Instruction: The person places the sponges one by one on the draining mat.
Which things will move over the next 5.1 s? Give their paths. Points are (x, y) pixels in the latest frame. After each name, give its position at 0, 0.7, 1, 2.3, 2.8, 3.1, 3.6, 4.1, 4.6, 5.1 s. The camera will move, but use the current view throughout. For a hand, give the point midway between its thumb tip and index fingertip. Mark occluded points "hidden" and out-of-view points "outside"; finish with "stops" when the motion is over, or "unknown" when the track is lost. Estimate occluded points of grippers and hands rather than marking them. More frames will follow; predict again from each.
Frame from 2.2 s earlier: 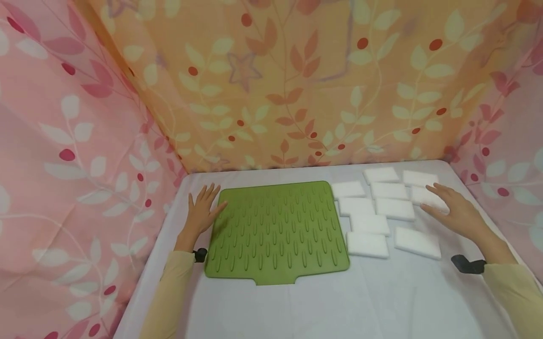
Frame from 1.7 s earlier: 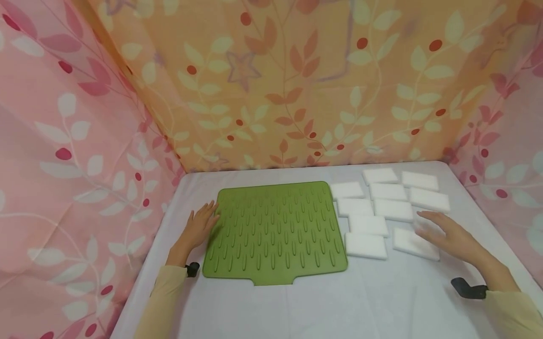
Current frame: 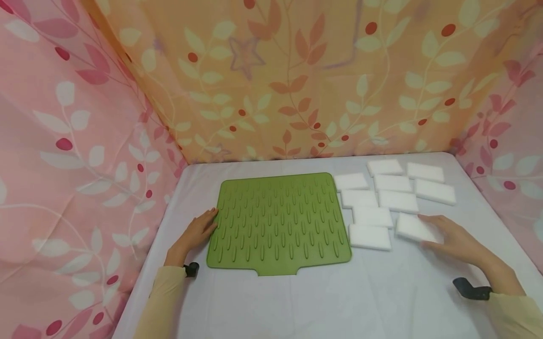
white rectangular sponge: (419, 229) (411, 213) (402, 206) (349, 188) (334, 182) (325, 182) (319, 181) stops
right hand: (422, 231) (413, 216) (403, 210) (349, 189) (335, 182) (326, 182) (319, 180) (313, 179) (316, 179) (320, 178)

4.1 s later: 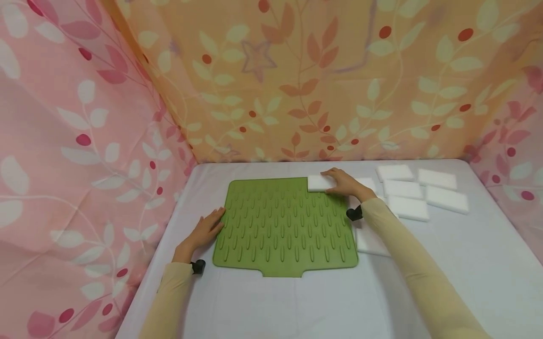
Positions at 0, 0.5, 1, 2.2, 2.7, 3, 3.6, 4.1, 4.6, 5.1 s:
right hand: (321, 182) (324, 182) (328, 182) (359, 183) (379, 184) (390, 185) (406, 193) (421, 196) (436, 198) (446, 199)

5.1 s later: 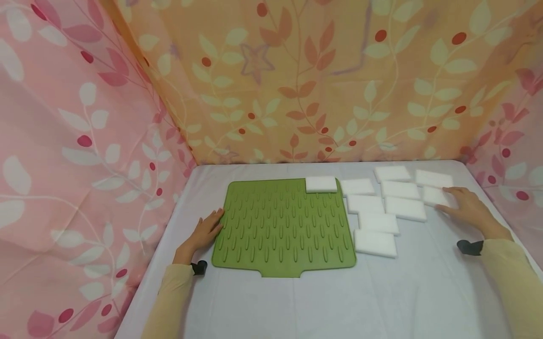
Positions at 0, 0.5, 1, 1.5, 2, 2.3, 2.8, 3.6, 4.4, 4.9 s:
white rectangular sponge: (442, 198) (441, 198) (439, 193) (443, 187) (434, 182) (422, 182) (404, 182) (374, 186) (341, 197) (325, 201)
right hand: (442, 199) (443, 201) (440, 195) (445, 190) (432, 186) (421, 184) (403, 184) (373, 188) (340, 197) (323, 201)

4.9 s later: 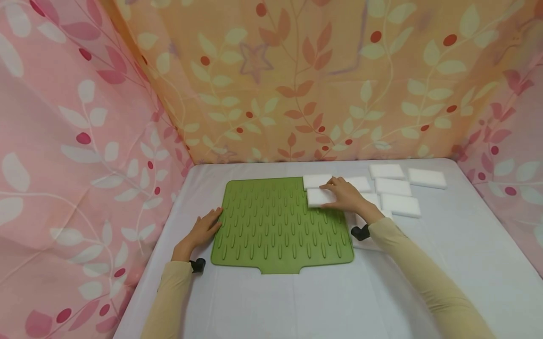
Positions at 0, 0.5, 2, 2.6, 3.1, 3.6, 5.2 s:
right hand: (320, 198) (317, 201) (354, 182) (379, 178) (395, 177) (410, 174) (435, 177)

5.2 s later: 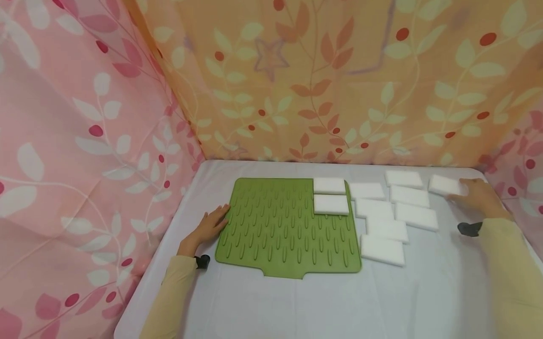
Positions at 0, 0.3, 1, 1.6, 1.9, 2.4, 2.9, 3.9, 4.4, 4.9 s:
white rectangular sponge: (448, 186) (451, 185) (450, 182) (440, 181) (428, 182) (409, 184) (392, 191) (349, 216) (336, 224) (333, 225)
right hand: (458, 189) (460, 185) (457, 183) (445, 182) (433, 183) (414, 187) (395, 191) (350, 217) (338, 226) (334, 228)

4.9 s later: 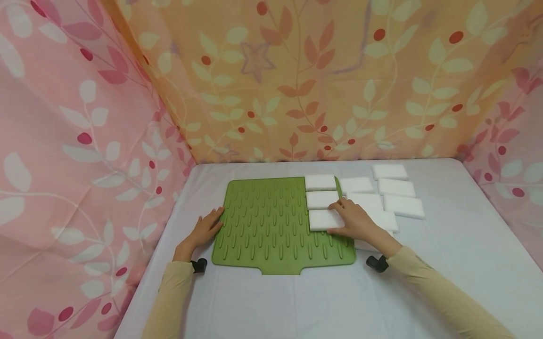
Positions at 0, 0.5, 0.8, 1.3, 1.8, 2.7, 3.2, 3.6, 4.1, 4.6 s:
right hand: (328, 222) (328, 221) (335, 217) (350, 209) (366, 203) (392, 201) (402, 204) (406, 206) (409, 207) (412, 207)

